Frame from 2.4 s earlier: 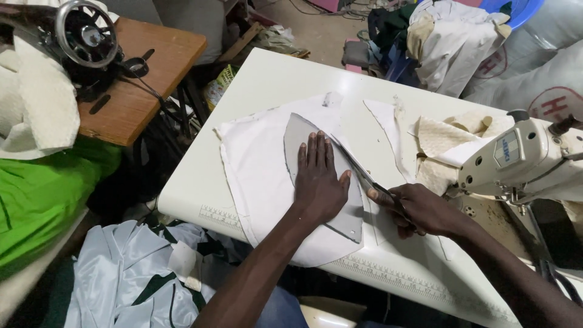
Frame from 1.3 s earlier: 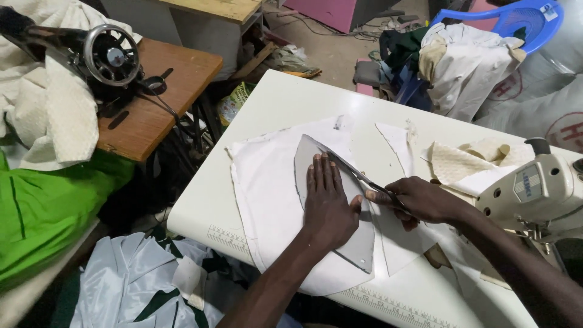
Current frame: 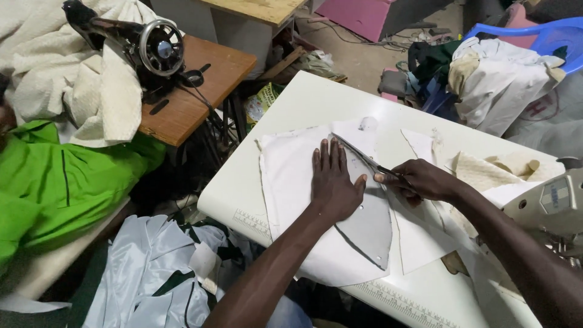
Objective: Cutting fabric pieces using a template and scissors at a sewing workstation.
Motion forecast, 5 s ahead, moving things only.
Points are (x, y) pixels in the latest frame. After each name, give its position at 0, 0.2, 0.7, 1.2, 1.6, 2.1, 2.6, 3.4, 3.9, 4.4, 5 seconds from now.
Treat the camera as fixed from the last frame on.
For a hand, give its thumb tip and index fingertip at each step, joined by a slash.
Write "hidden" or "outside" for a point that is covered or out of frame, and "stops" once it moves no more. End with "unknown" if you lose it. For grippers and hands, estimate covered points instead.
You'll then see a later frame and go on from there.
large black-handled scissors: (375, 167) (371, 163) (366, 157) (358, 148) (390, 168) outside (458, 321) (445, 319) (429, 316) (426, 318) (411, 309)
large white fabric piece: (293, 191) (293, 191) (293, 191) (293, 191) (293, 191) (293, 191) (293, 191) (298, 205) stops
left hand: (367, 175)/(341, 148) (366, 175)/(340, 149) (366, 176)/(340, 148) (364, 180)/(340, 149) (371, 178)/(344, 149) (398, 209)/(369, 169) (362, 238)/(348, 208) (366, 289)/(372, 290) (366, 280)/(363, 274) (363, 285)/(360, 277) (361, 285)/(359, 276)
right hand: (378, 179)/(401, 192) (383, 178)/(398, 190) (373, 171)/(392, 182) (363, 158)/(380, 170) (404, 182)/(414, 219) outside outside outside outside outside outside

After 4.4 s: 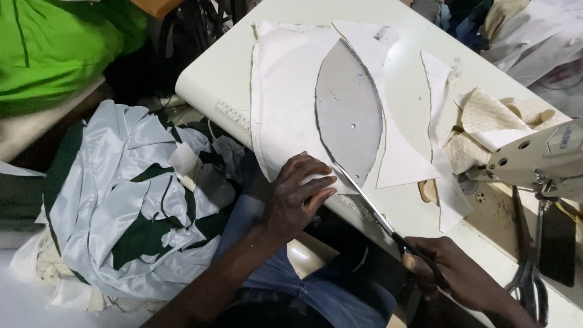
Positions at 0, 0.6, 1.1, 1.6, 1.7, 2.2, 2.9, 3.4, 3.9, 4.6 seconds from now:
large black-handled scissors: (386, 228) (375, 219) (364, 213) (354, 203) (353, 205) (338, 193) (321, 174) (315, 155) (309, 143) (308, 127)
left hand: (336, 187)/(335, 178) (334, 187)/(334, 177) (331, 179)/(328, 172) (298, 125)/(285, 87) (297, 124)/(286, 86) (296, 123)/(285, 85) (297, 123)/(286, 85) (293, 120)/(282, 82) (290, 117)/(278, 78) (291, 116)/(279, 77)
right hand: (400, 254)/(418, 274) (387, 247)/(408, 266) (372, 241)/(383, 264) (363, 226)/(374, 257) (359, 229)/(373, 257) (344, 216)/(353, 244) (320, 194)/(334, 227) (322, 170)/(320, 224) (315, 157)/(309, 210) (316, 134)/(305, 180)

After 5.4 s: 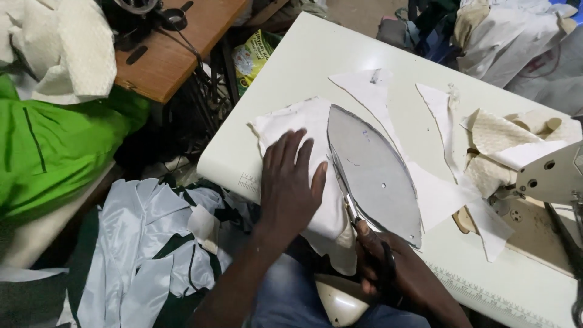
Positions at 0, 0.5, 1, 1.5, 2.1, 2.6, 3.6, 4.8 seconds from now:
large black-handled scissors: (352, 209) (340, 197) (330, 175) (328, 165) (325, 155) (326, 150) (333, 149) (452, 310)
left hand: (324, 164)/(312, 140) (320, 153)/(305, 119) (319, 153)/(303, 117) (319, 154)/(305, 119) (319, 156)/(304, 124) (322, 156)/(306, 124) (325, 160)/(309, 127) (420, 232)/(423, 192)
right hand: (356, 220)/(377, 267) (341, 212)/(364, 255) (332, 186)/(347, 240) (331, 170)/(332, 221) (328, 149)/(316, 200) (330, 141)/(318, 188) (331, 147)/(324, 182) outside

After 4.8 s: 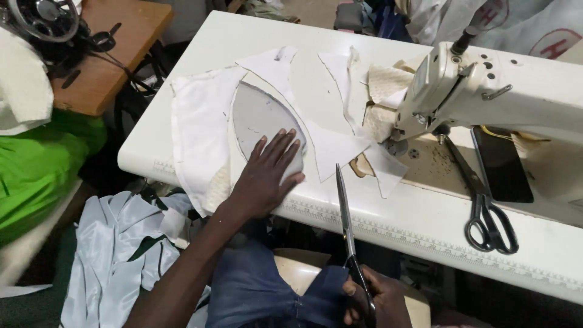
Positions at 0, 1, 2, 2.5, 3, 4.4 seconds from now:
large black-handled scissors: (350, 244) (366, 219) (401, 174) (403, 171) (394, 174) (401, 226)
grey leaf-shaped template with green back: (266, 128) (164, 87) (279, 159) stops
large white fabric piece: (200, 132) (200, 132) (200, 132) (200, 132) (196, 163) hidden
leaf-shaped white and cream fabric cutout: (266, 130) (194, 73) (266, 150) stops
curved white offcut with flared ends: (319, 135) (319, 135) (319, 135) (297, 71) (219, 102) hidden
narrow white fabric scrap: (353, 118) (353, 118) (353, 118) (309, 77) (202, 90) hidden
left hand: (302, 178)/(299, 141) (175, 105)/(152, 88) (316, 132)/(341, 103) (270, 56)/(277, 49) (185, 123)/(176, 115) (240, 140)/(228, 122)
right hand: (342, 282)/(348, 292) (360, 257)/(360, 262) (375, 207)/(379, 213) (382, 203)/(381, 214) (378, 200)/(378, 212) (419, 275)/(417, 257)

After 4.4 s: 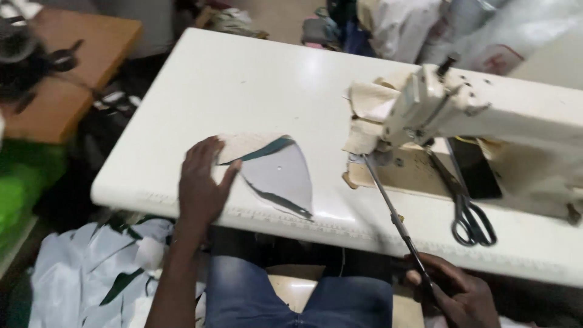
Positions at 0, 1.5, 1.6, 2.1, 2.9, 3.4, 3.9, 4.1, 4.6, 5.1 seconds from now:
large black-handled scissors: (404, 233) hidden hidden hidden hidden outside stops
grey leaf-shaped template with green back: (277, 175) (274, 175) (272, 178) (263, 171) (265, 176) (266, 182) stops
leaf-shaped white and cream fabric cutout: (268, 166) (266, 169) (265, 170) (257, 169) (259, 180) (262, 190) stops
partly sewn cream textured cap: (373, 100) (373, 100) (373, 100) (373, 100) (373, 100) (385, 97) (346, 60) (297, 83) (291, 93) (280, 86)
cream textured panel with white back: hidden hidden hidden hidden hidden (373, 107) (325, 57) (260, 87) (218, 109) (223, 136)
cream textured panel with white back: (363, 137) (363, 137) (363, 137) (363, 137) (363, 137) (363, 137) (333, 100) (291, 137) (283, 147) (290, 127)
left hand: (237, 162)/(223, 144) (235, 153)/(233, 137) (235, 144)/(236, 143) (236, 146)/(235, 137) (237, 110)/(231, 103) (367, 126)/(389, 87) (317, 69)/(320, 51) (246, 80)/(243, 74) (194, 94)/(189, 84) (189, 142)/(183, 130)

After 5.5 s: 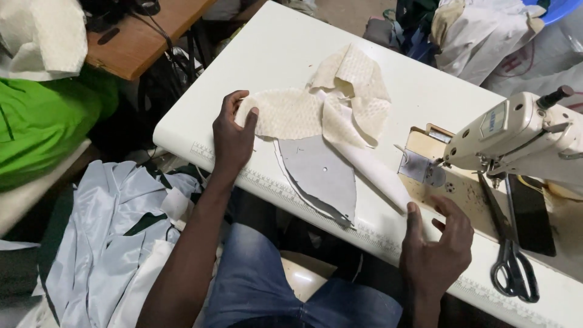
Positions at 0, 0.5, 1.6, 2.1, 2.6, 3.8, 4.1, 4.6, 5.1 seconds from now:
grey leaf-shaped template with green back: (319, 173) (361, 161) hidden hidden hidden hidden hidden hidden hidden
leaf-shaped white and cream fabric cutout: (312, 178) (312, 178) (312, 178) (312, 178) (312, 178) (318, 169) (320, 182) stops
partly sewn cream textured cap: (351, 89) (351, 89) (351, 89) (351, 89) (351, 89) (351, 89) (351, 89) (351, 89) (367, 84)
cream textured panel with white back: (282, 114) (289, 115) (282, 124) (282, 124) (273, 118) (269, 104) stops
cream textured panel with white back: (366, 164) (369, 184) (369, 184) (369, 184) (360, 172) (412, 214) (411, 216) (409, 218) (417, 226)
left hand: (254, 109)/(247, 93) (285, 116)/(267, 99) (383, 322)/(393, 297) (351, 223)/(351, 219) (303, 145)/(301, 133) (316, 169)/(313, 155) (324, 156)/(325, 155) (341, 124)/(335, 115) (401, 39)/(380, 51)
right hand: (409, 201)/(428, 197) (418, 174)/(421, 170) unknown

